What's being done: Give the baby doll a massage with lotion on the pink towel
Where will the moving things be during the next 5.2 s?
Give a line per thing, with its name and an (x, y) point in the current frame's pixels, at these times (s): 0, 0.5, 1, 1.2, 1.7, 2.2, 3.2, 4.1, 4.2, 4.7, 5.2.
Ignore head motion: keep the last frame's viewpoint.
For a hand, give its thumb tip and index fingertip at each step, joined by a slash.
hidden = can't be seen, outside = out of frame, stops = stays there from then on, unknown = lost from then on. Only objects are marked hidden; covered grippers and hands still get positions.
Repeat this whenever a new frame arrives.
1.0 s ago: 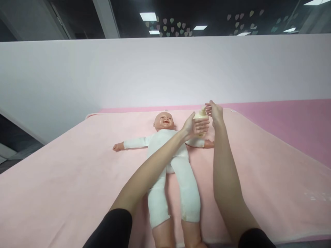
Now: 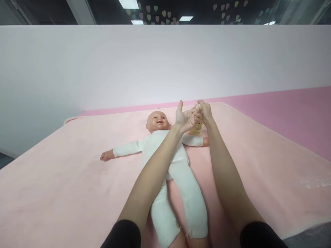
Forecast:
left hand: (182, 101)/(199, 105) (183, 102)/(201, 106) (183, 103)/(201, 106) (182, 103)/(202, 107) (189, 102)/(204, 108) (187, 103)/(202, 110) (179, 116)/(187, 123) (183, 158)/(181, 146) (180, 156)/(176, 142) (150, 144)/(149, 138) (151, 144)/(150, 138)

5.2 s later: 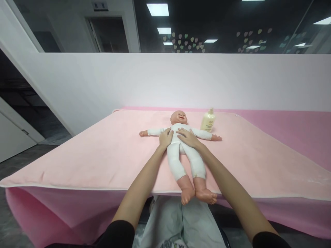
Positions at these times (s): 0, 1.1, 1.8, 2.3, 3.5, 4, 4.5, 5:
left hand: (172, 131)/(171, 128) (183, 137)/(187, 135) (174, 132)/(175, 129) (174, 132)/(175, 129) (177, 133)/(177, 128) (174, 132)/(175, 128) (177, 139)/(185, 139) (176, 133)/(178, 130)
right hand: (177, 136)/(174, 132) (190, 131)/(189, 128) (186, 135)/(181, 135) (179, 135)/(176, 133) (188, 135)/(183, 136) (179, 134)/(176, 131) (189, 132)/(187, 128) (184, 136)/(177, 137)

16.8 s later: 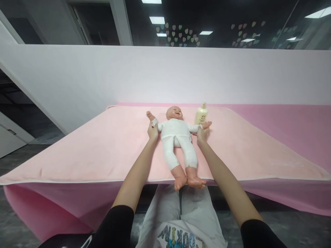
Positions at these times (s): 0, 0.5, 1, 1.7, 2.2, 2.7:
right hand: (199, 127)/(209, 123) (201, 127)/(212, 125) (193, 127)/(197, 118) (191, 130)/(193, 118) (199, 127)/(209, 124) (193, 129)/(194, 119)

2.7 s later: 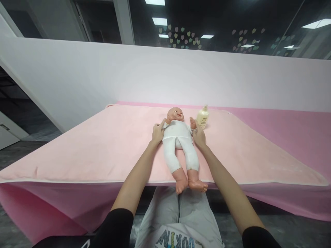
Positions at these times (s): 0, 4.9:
right hand: (195, 131)/(195, 120) (203, 128)/(212, 124)

